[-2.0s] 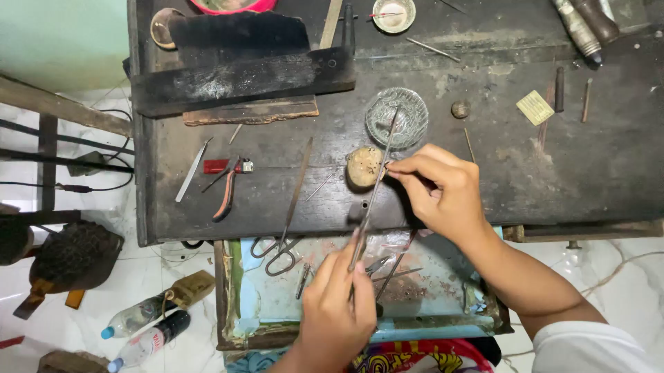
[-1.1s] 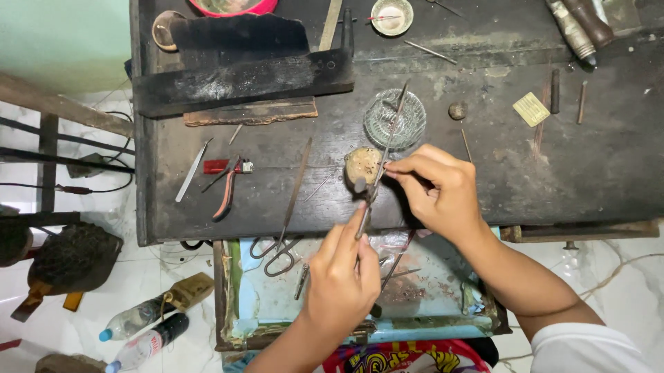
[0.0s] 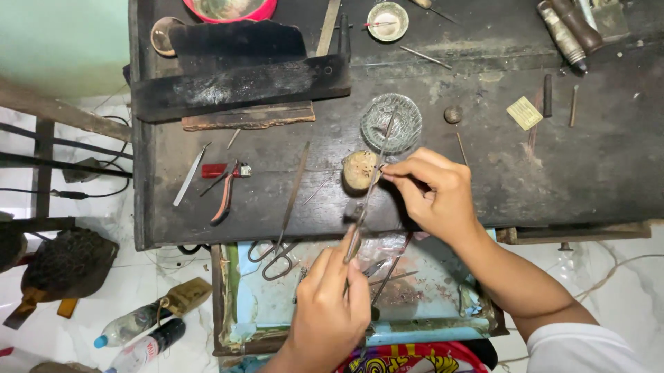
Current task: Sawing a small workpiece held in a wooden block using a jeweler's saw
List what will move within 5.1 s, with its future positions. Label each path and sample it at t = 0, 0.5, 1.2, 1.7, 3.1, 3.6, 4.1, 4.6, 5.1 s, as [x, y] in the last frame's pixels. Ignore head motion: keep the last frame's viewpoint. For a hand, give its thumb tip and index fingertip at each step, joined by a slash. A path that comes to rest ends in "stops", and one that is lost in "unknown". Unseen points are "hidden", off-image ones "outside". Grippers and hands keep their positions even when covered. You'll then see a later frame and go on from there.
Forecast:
jeweler's saw: [365, 205] [373, 187] [360, 210] [317, 203] [323, 206] [378, 212] [373, 207] [370, 202] [373, 196]
small thin metal workpiece: [381, 170] [382, 171] [383, 168] [388, 159] [399, 116] [372, 155] stops
left hand: [353, 263]/[353, 227] [356, 243]/[357, 208] [341, 265]/[344, 234] [324, 258]/[321, 236] [327, 265]/[324, 245] [351, 288]/[348, 252] [352, 279]/[352, 240] [351, 281]/[352, 239] [356, 273]/[355, 230]
right hand: [390, 171]/[385, 174] [391, 170]/[385, 172] [393, 167]/[389, 164] [397, 161]/[393, 158] [408, 118]/[402, 114] [388, 159]/[377, 155] [386, 159]/[380, 154] stops

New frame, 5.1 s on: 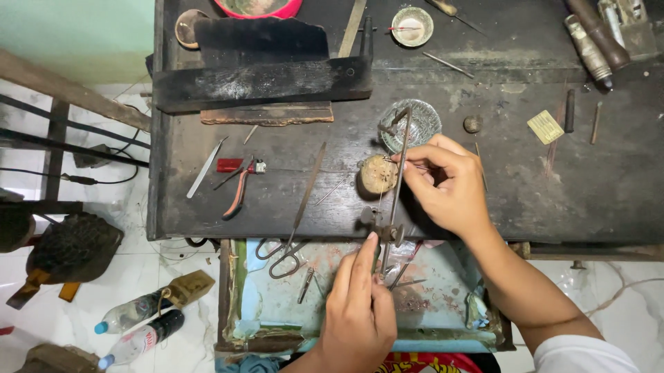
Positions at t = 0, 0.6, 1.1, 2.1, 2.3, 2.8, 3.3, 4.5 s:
jeweler's saw: [393, 202] [394, 201] [394, 197] [396, 192] [396, 185] [378, 201] [381, 191] [384, 204]
small thin metal workpiece: [396, 161] [398, 162] [395, 161] [395, 161] [395, 161] [398, 168] [400, 175] [401, 176]
left hand: [371, 278]/[373, 235] [372, 277]/[372, 233] [376, 271]/[373, 226] [378, 268]/[377, 225] [380, 260]/[376, 218] [364, 285]/[361, 245] [364, 251]/[369, 223] [367, 270]/[368, 238]
right hand: [404, 161]/[397, 158] [408, 162]/[399, 161] [405, 161]/[395, 159] [403, 160]/[394, 158] [406, 161]/[394, 158] [407, 170]/[399, 166] [405, 177]/[405, 174] [409, 177]/[404, 177]

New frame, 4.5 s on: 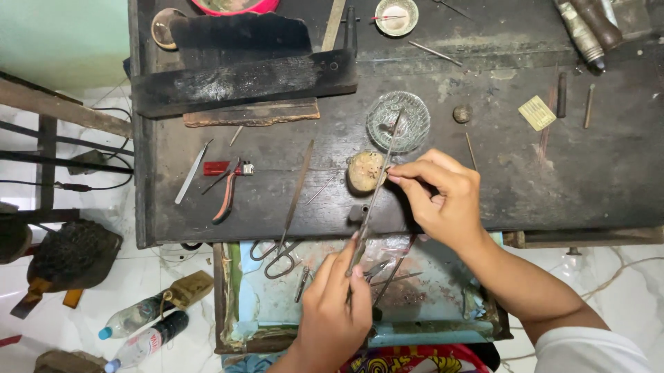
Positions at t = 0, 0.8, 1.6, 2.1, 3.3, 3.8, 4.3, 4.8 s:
jeweler's saw: [371, 202] [368, 215] [368, 214] [367, 217] [376, 194] [371, 212] [370, 214] [378, 197]
left hand: [357, 270]/[357, 238] [352, 284]/[353, 250] [352, 283]/[357, 254] [353, 290]/[355, 256] [359, 261]/[360, 226] [356, 281]/[356, 244] [354, 288]/[357, 247] [359, 262]/[362, 224]

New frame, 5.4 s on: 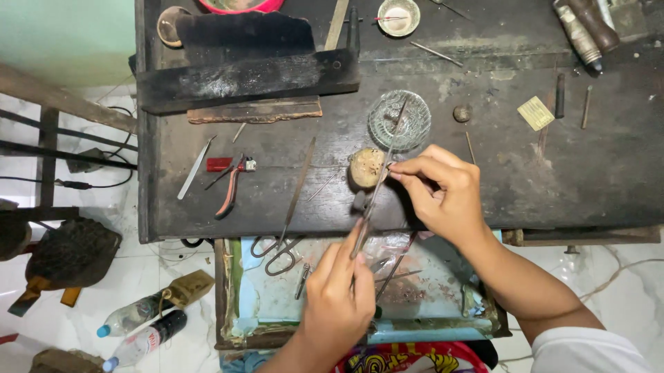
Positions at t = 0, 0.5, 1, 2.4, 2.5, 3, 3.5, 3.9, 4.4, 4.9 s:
jeweler's saw: [377, 191] [371, 213] [345, 206] [335, 203] [335, 202] [344, 198] [377, 209] [378, 205] [377, 201] [380, 199]
small thin metal workpiece: [389, 169] [389, 171] hidden [430, 123] [424, 119] [405, 141] [391, 148] [387, 151] stops
left hand: [360, 257]/[360, 222] [353, 282]/[356, 239] [335, 261]/[334, 238] [332, 264]/[331, 241] [332, 263]/[333, 241] [335, 261]/[330, 237] [353, 280]/[350, 249] [356, 282]/[354, 245] [356, 277]/[355, 236] [364, 280]/[360, 235]
right hand: [395, 170]/[392, 170] [397, 170]/[393, 171] [490, 120]/[495, 112] [435, 124]/[431, 123] [428, 120]/[423, 119] [414, 143]/[403, 139] [397, 150]/[397, 150] [394, 152]/[392, 152] [394, 153]/[384, 153] [394, 156]/[383, 154]

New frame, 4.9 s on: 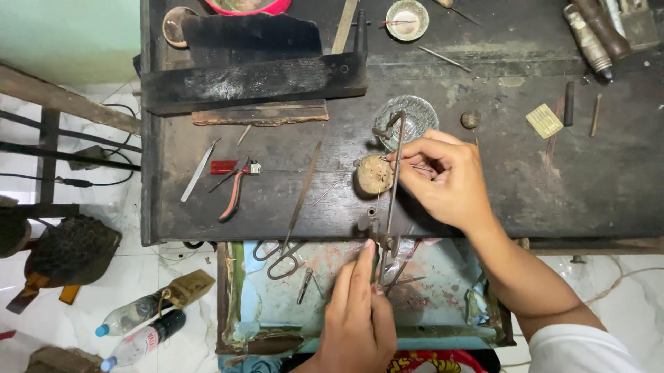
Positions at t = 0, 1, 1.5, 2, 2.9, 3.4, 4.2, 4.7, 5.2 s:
jeweler's saw: [389, 207] [389, 199] [383, 195] [387, 189] [389, 188] [384, 203] [378, 220] [384, 208] [390, 189]
small thin metal workpiece: [393, 161] [393, 159] [399, 174] stops
left hand: [372, 290]/[369, 244] [369, 278]/[370, 235] [367, 264]/[364, 232] [368, 253]/[369, 223] [369, 252]/[370, 222] [367, 267]/[370, 233] [361, 285]/[363, 251] [368, 268]/[369, 235] [371, 254]/[373, 218]
right hand: [404, 163]/[392, 160] [404, 162]/[393, 162] [405, 177]/[400, 174] stops

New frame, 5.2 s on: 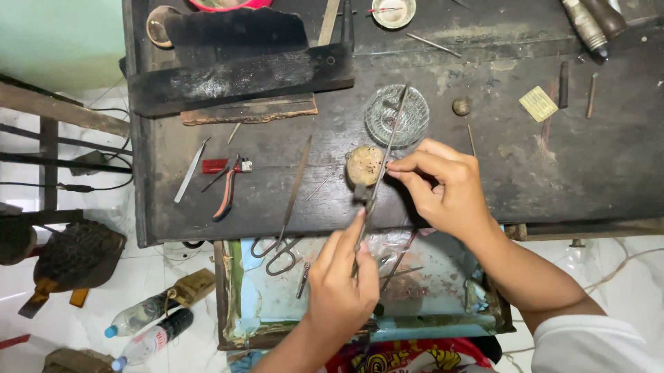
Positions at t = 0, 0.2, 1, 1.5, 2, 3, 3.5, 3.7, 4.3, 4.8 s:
jeweler's saw: [378, 181] [374, 195] [379, 180] [374, 202] [372, 211] [381, 180] [374, 195] [369, 213] [339, 208] [330, 212]
small thin metal workpiece: [387, 168] [387, 168] [388, 168] [388, 168] [386, 169] [388, 168] [387, 168] [388, 169] [394, 154] [392, 153]
left hand: [361, 246]/[362, 211] [360, 262]/[359, 226] [362, 246]/[362, 211] [355, 272]/[357, 234] [355, 283]/[356, 240] [355, 246]/[362, 210] [353, 264]/[356, 228] [349, 280]/[351, 243] [336, 269]/[340, 262] [335, 270]/[335, 246]
right hand: [396, 167]/[389, 171] [394, 167]/[390, 171] [394, 168]/[390, 170] [393, 168]/[389, 171] [394, 167]/[389, 171] [395, 166]/[391, 171] [393, 168]/[388, 171] [391, 169]/[388, 172] [403, 155]/[397, 152] [403, 153]/[397, 149]

